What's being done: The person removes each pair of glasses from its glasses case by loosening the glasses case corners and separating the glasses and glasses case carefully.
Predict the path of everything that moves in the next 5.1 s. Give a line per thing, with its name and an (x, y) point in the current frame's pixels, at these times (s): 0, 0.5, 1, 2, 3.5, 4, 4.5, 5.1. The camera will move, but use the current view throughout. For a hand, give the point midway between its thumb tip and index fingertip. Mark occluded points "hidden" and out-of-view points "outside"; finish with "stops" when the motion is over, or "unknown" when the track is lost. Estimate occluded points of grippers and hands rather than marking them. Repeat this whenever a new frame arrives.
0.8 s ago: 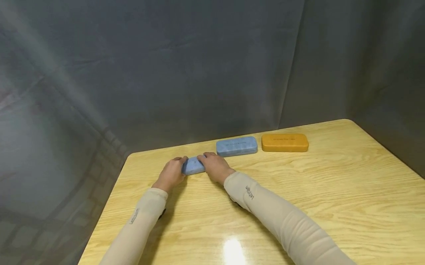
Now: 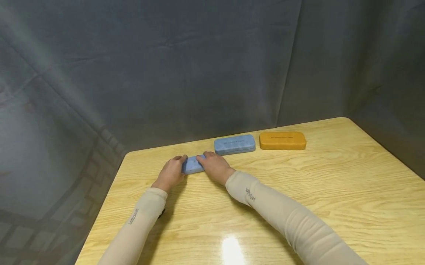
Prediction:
light blue oval glasses case: (194, 164) (196, 165) (197, 166) (204, 168) (216, 171) (217, 172) (220, 175) (221, 178)
left hand: (187, 165) (188, 167) (190, 167) (196, 170) (209, 173) (212, 176) (213, 179) (215, 181)
right hand: (203, 164) (203, 166) (205, 167) (213, 170) (225, 172) (229, 174) (231, 177) (233, 180)

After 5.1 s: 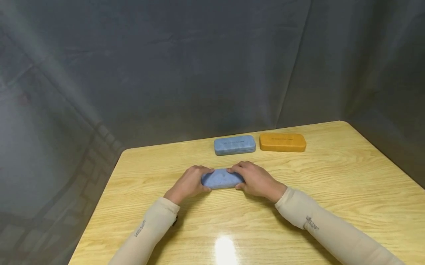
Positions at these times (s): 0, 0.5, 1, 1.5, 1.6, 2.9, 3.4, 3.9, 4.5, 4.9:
right hand: (234, 181) (233, 182) (233, 181) (232, 180) (232, 180) (232, 175) (232, 173) (232, 171) (232, 169) (233, 165)

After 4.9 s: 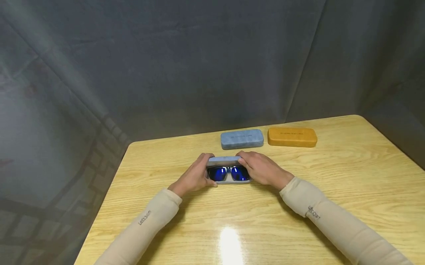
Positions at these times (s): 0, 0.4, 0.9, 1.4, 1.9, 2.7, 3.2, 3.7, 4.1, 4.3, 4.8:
blue-lensed sunglasses: (228, 173) (228, 173) (228, 173) (228, 173) (226, 171) (229, 172) (232, 169) (235, 180) (234, 189) (232, 193) (226, 195)
right hand: (240, 161) (239, 158) (240, 158) (231, 170) (230, 170) (232, 169) (236, 168) (239, 179) (237, 188) (236, 191) (230, 194)

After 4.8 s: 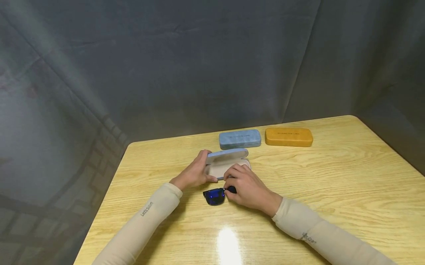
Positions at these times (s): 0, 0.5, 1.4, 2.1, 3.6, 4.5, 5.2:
blue-lensed sunglasses: (224, 194) (217, 196) (205, 202) stops
right hand: (228, 192) (220, 195) (208, 201) (227, 173) (238, 153) (230, 153) (229, 155)

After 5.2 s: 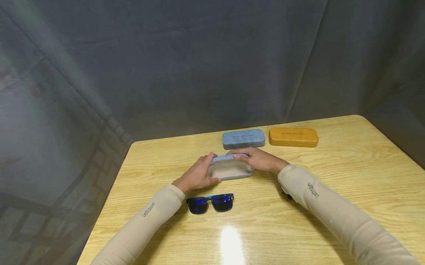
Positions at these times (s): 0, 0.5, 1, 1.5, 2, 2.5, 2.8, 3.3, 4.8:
right hand: (232, 155) (233, 156) (233, 157) (233, 158) (233, 159) (234, 160) (234, 162) (234, 162) (235, 172)

